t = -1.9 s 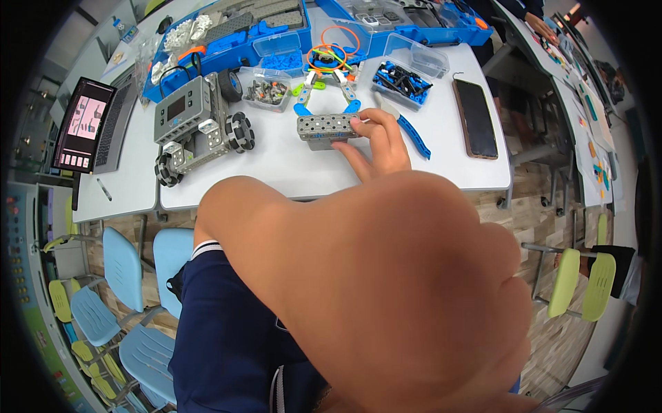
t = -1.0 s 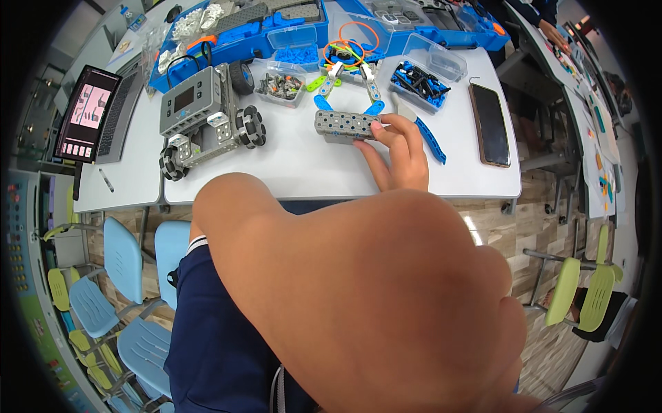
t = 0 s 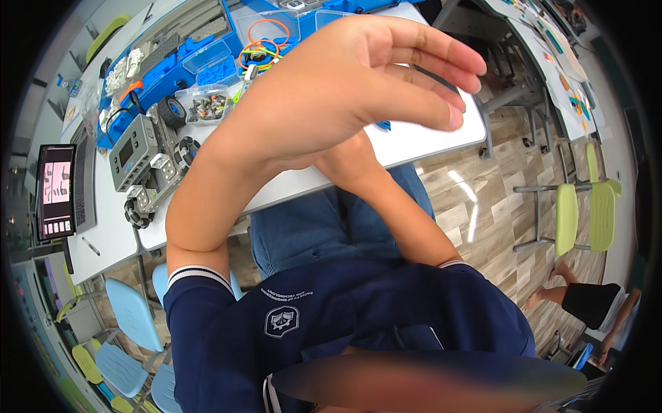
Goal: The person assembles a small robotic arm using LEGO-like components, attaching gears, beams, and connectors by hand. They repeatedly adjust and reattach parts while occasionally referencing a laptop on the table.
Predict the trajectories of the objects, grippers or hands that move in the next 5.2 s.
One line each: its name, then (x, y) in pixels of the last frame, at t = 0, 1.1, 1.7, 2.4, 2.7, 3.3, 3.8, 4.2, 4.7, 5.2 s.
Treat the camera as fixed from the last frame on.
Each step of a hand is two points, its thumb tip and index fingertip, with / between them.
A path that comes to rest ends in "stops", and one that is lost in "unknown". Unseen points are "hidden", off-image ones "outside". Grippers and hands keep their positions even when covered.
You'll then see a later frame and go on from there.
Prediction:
gray perforated claw assembly with blue arms: hidden hidden (275, 119) (280, 118) (280, 117) (267, 121) (275, 120) (287, 117) (292, 114) (293, 112)
left hand: (464, 120)/(469, 75) (441, 35)/(458, 45) (477, 237)/(487, 233) (449, 269)/(457, 267) (459, 270)/(455, 259) (431, 284)/(428, 281) (440, 289)/(434, 282) (459, 277)/(448, 270) (470, 259)/(470, 251) (393, 224)/(388, 209)
right hand: (300, 133)/(296, 117) (301, 138)/(302, 126) (297, 139)/(299, 116) (299, 137)/(305, 115) (299, 137)/(304, 115) (290, 137)/(296, 121) (297, 139)/(301, 119) (305, 136)/(310, 112) (312, 129)/(313, 106) (315, 127)/(319, 101)

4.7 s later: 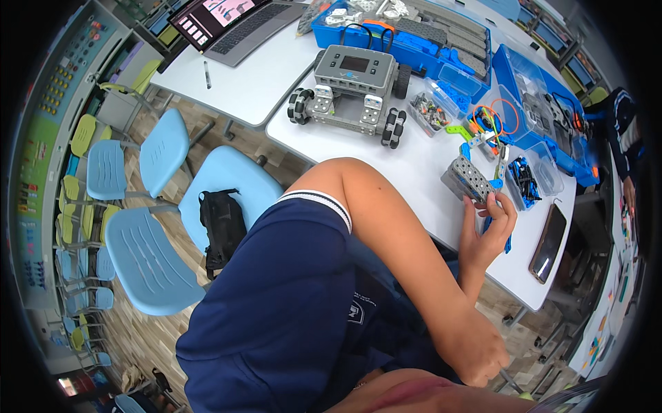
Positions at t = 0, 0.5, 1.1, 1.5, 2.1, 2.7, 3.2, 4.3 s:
left hand: (467, 372)/(473, 367) (489, 310)/(497, 299) (270, 31)/(280, 28) (277, 30)/(263, 25) (276, 33)/(258, 26) (271, 33)/(260, 28) (275, 33)/(259, 30) (279, 27)/(262, 27)

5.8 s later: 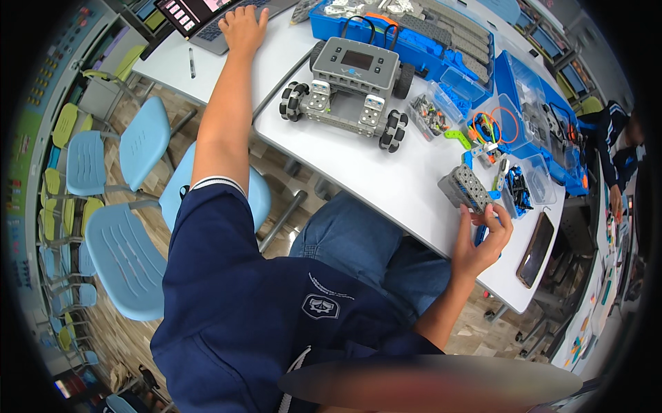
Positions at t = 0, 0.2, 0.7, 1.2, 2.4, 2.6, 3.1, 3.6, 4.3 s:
left hand: (266, 12)/(252, 7) (265, 11)/(257, 5) outside outside outside (347, 3)/outside outside outside outside

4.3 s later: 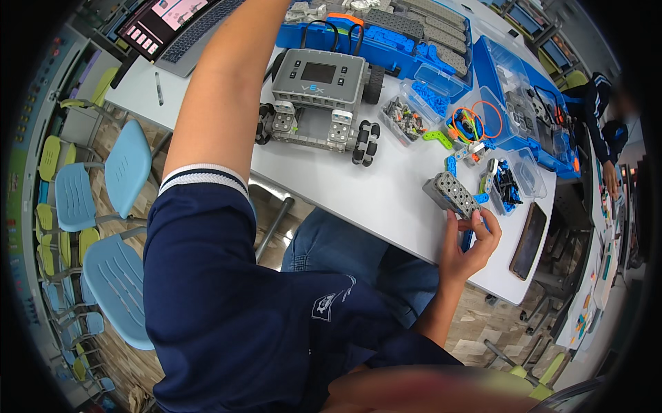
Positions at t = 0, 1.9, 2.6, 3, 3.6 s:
left hand: outside (396, 298)/(400, 294) (367, 282)/(380, 280) (191, 60)/(209, 49) (243, 30)/(246, 25)
right hand: (454, 214)/(476, 210) (447, 217)/(476, 203) (336, 17)/(330, 9) (308, 27)/(285, 10) (310, 11)/(308, 5)

